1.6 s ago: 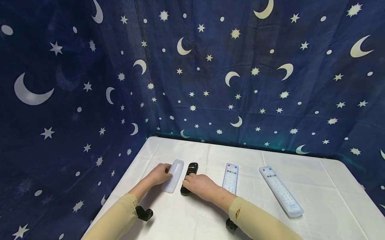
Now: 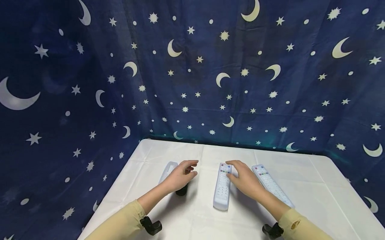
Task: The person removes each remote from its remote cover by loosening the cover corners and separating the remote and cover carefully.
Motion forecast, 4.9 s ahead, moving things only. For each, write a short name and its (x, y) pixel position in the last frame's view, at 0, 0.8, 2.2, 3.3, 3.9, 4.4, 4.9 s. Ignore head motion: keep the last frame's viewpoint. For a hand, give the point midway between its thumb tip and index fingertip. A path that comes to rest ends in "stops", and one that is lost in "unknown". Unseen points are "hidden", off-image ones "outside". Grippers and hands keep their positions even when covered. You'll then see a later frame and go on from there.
short white remote: (223, 186) (223, 186) (224, 175) (223, 164) (222, 165) (223, 170) (221, 180)
medium translucent remote cover: (223, 187) (223, 187) (224, 177) (223, 166) (222, 167) (223, 171) (221, 180)
left hand: (199, 168) (217, 181) (219, 173) (217, 161) (216, 163) (211, 173) (215, 180)
right hand: (228, 169) (234, 182) (230, 172) (227, 162) (226, 164) (225, 173) (224, 183)

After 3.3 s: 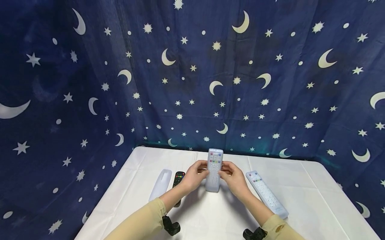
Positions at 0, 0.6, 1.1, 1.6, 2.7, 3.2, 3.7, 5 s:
short white remote: (214, 170) (213, 172) (213, 178) (212, 188) (211, 185) (212, 175) stops
medium translucent remote cover: (214, 172) (213, 174) (213, 179) (212, 188) (211, 187) (212, 178) stops
left hand: (211, 167) (210, 170) (205, 179) (209, 187) (209, 177) (210, 170) (210, 169) (214, 165)
right hand: (220, 168) (220, 170) (219, 179) (217, 189) (218, 178) (220, 171) (220, 171) (222, 156)

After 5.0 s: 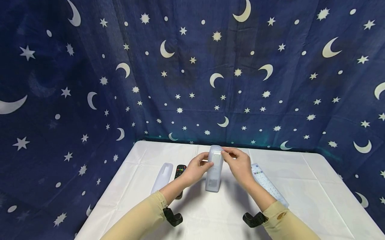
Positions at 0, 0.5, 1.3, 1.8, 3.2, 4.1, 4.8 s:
left hand: (215, 159) (214, 159) (213, 160) (212, 152) (209, 156) (208, 165) (207, 166)
right hand: (223, 150) (224, 151) (222, 154) (221, 154) (221, 155) (223, 165) (223, 170)

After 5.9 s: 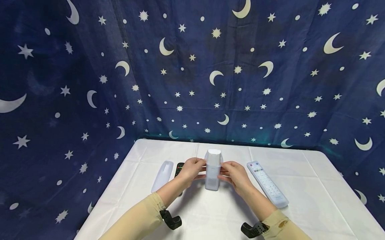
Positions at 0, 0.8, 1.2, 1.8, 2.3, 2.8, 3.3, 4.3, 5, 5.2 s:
left hand: (208, 163) (205, 172) (204, 175) (211, 173) (212, 173) (212, 173) (212, 173) (207, 169) (208, 173) (207, 173)
right hand: (223, 166) (224, 174) (223, 177) (226, 175) (226, 170) (225, 151) stops

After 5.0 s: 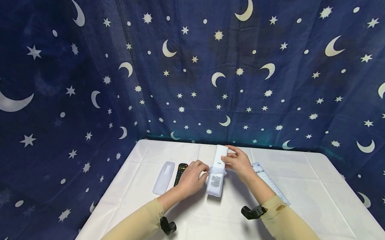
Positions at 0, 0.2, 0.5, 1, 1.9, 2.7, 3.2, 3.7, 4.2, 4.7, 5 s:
medium translucent remote cover: (215, 181) (214, 181) (213, 182) (212, 186) (214, 185) (211, 183) (213, 184) (212, 186) (212, 190) stops
left hand: (210, 174) (208, 174) (209, 171) (220, 176) (215, 176) (207, 173) (207, 178) (213, 176) (217, 180) (220, 186) (219, 183)

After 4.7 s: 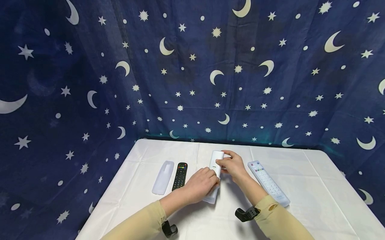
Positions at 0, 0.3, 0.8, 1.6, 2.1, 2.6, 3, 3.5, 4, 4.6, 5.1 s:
medium translucent remote cover: (212, 194) (213, 191) (212, 182) (215, 183) (214, 183) (212, 191) (213, 195) (214, 180) (214, 181) (216, 182) (214, 186)
left hand: (219, 185) (218, 182) (206, 174) (208, 177) (210, 172) (221, 183) (221, 187) (209, 172) (212, 184) (215, 186) (214, 187)
right hand: (221, 156) (222, 154) (226, 151) (228, 152) (230, 152) (226, 154) (223, 154) (229, 148) stops

